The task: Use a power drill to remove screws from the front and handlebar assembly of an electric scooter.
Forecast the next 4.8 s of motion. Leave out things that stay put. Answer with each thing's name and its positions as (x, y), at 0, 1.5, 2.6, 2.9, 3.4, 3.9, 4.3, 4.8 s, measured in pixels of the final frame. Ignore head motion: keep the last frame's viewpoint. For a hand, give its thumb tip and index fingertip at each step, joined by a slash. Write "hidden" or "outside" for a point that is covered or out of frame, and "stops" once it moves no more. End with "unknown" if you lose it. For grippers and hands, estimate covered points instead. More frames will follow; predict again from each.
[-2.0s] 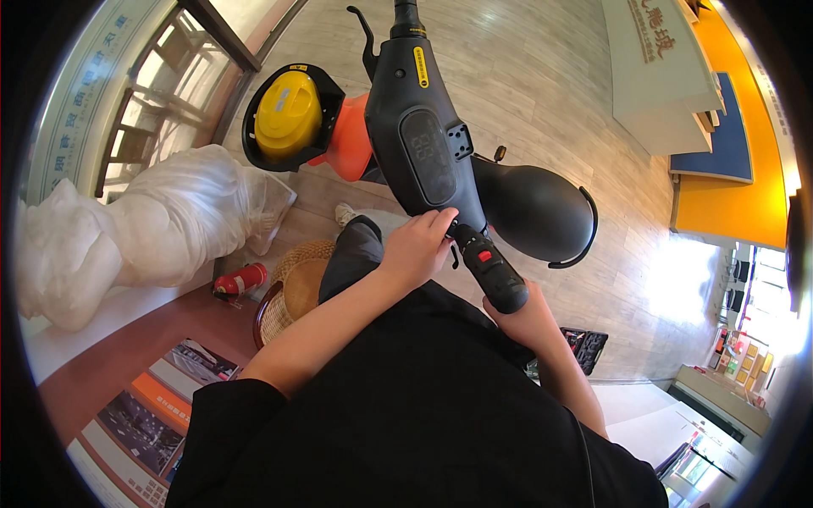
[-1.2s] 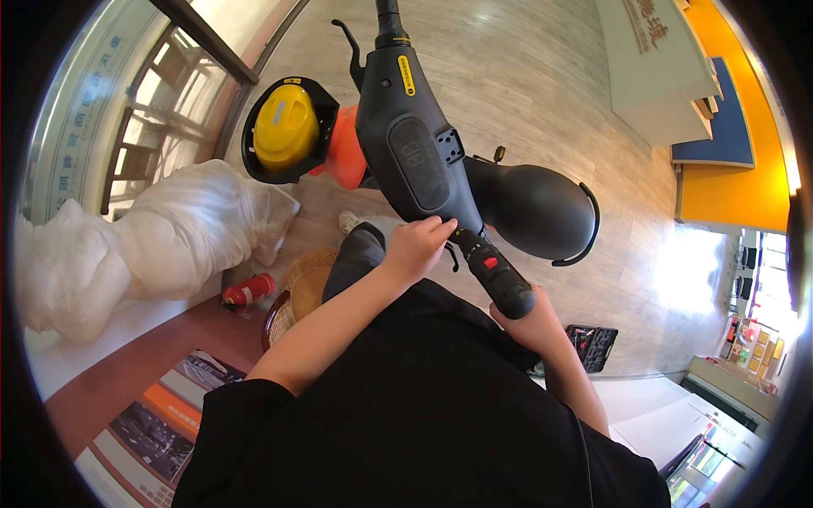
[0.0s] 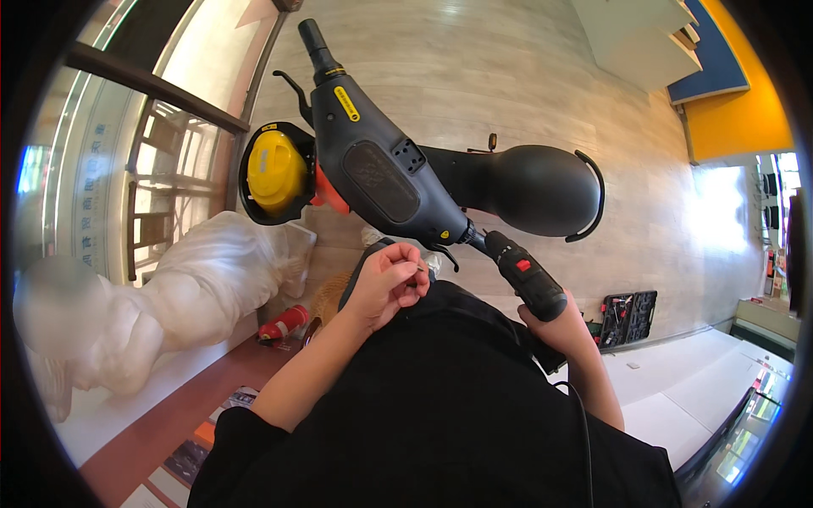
black and red cordless drill: (530, 283) (380, 169) (359, 183) (366, 176) (360, 148) stops
left hand: (415, 267)/(414, 263) (339, 137)/(325, 151) (339, 139)/(332, 146) (341, 139)/(332, 148) (340, 138)/(336, 144) (339, 137)/(335, 145) (337, 139)/(332, 145) (325, 138)/(309, 130)
right hand: (521, 312)/(530, 301) (347, 205)/(361, 182) (324, 208)/(349, 196) (330, 205)/(347, 190) (331, 170)/(341, 169) (331, 173)/(340, 174) stops

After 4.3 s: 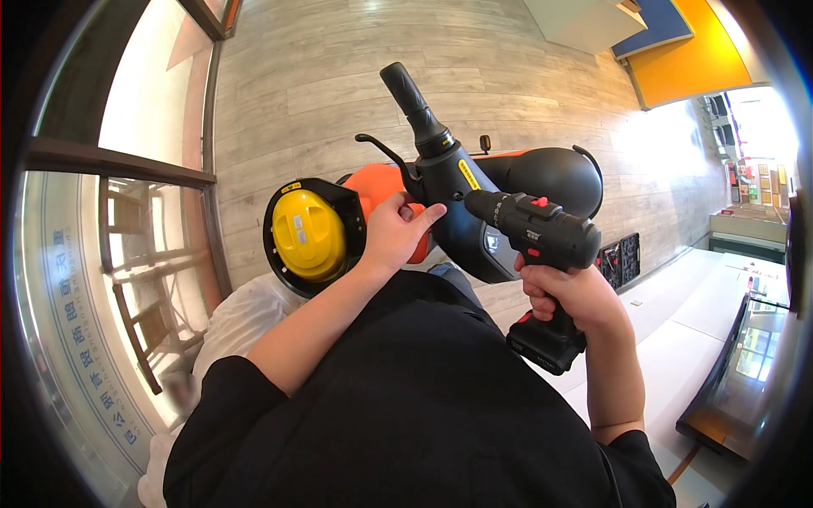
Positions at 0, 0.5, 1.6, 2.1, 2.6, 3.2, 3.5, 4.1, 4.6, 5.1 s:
black and red cordless drill: (545, 249) (546, 249) (550, 253) (560, 261) (586, 287) (599, 345) (583, 359) (570, 367) (572, 356) (570, 358)
left hand: (442, 209)/(420, 210) (439, 214)/(417, 207) (456, 211)/(464, 184) (457, 212)/(465, 190) (441, 207)/(442, 202) (470, 272)/(494, 232) (460, 266)/(502, 210) (390, 180)/(461, 134) (406, 186)/(464, 152) (410, 181)/(460, 156)
right hand: (524, 275)/(522, 270) (526, 275)/(524, 270) (529, 279)/(526, 276) (540, 291)/(534, 279) (568, 322)/(557, 303) (579, 366)/(578, 349) (564, 375)/(563, 361) (552, 379)/(552, 368) (555, 369)/(554, 358) (553, 372)/(551, 361)

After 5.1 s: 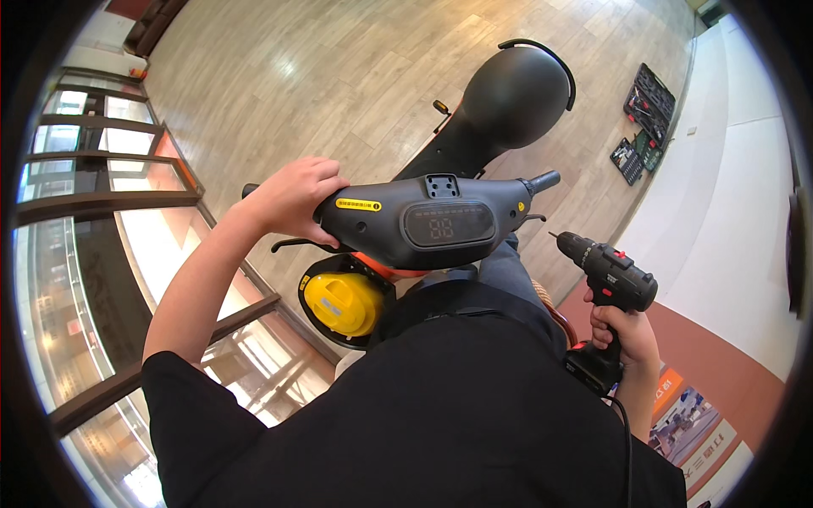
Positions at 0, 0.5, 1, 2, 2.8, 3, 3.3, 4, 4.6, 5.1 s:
black and red cordless drill: (612, 283) (613, 286) (614, 291) (629, 290) (650, 191) (642, 176) (626, 157) (627, 151) (623, 148) (623, 140)
left hand: (328, 242)/(346, 189) (327, 248)/(347, 188) (325, 244)/(346, 188) (407, 266)/(397, 204) (374, 250)/(348, 268) (382, 237)/(357, 261) (382, 226)/(369, 254) (351, 212)/(351, 246) (313, 225)/(341, 253) (311, 225)/(339, 252)
right hand: (597, 311)/(593, 298) (595, 314)/(593, 300) (596, 316)/(593, 304) (611, 319)/(610, 303) (650, 218)/(644, 208) (646, 200)/(639, 193) (636, 183)/(627, 176) (637, 178)/(627, 170) (632, 175)/(624, 168) (633, 167)/(624, 160)

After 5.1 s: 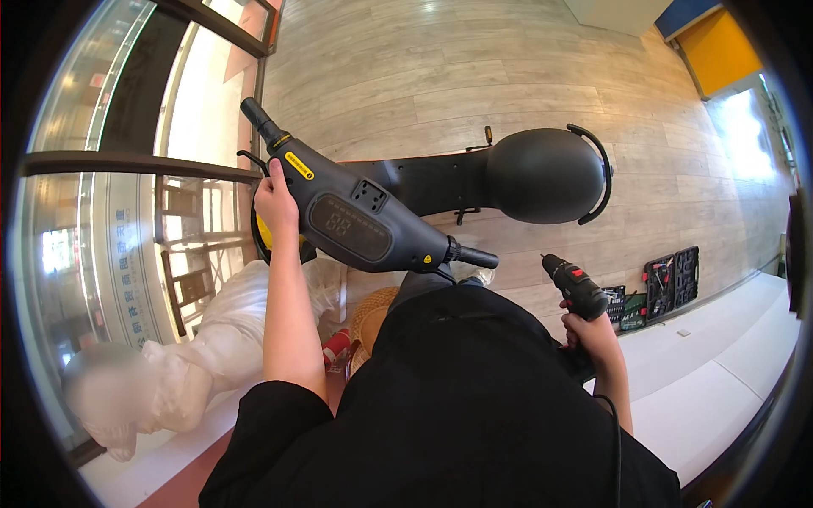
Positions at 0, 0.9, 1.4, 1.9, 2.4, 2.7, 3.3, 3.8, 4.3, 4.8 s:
black and red cordless drill: (579, 291) (578, 285) (576, 281) (574, 277) (572, 273) (586, 278) (599, 294) (586, 263) (596, 279) (582, 272)
dark gray handlebar cover with display: (354, 218) (354, 218) (358, 215) (356, 212) (379, 187) (495, 161) (519, 230) (528, 303) (528, 309) (520, 323)
left hand: (275, 160)/(287, 190) (269, 161)/(286, 187) (276, 164)/(292, 179) (270, 162)/(291, 174) (331, 97)/(331, 131) (501, 176)/(459, 193) (486, 287)/(449, 275) (454, 358)/(424, 344) (438, 355)/(411, 348) (428, 376)/(407, 365)
right hand: (564, 319)/(564, 306) (565, 313)/(563, 302) (561, 307)/(561, 295) (559, 304)/(558, 292) (557, 305)/(557, 290) (570, 305)/(570, 291) (575, 308)/(575, 296) (572, 313)/(571, 300) (568, 311)/(568, 303) (558, 302)/(562, 290)

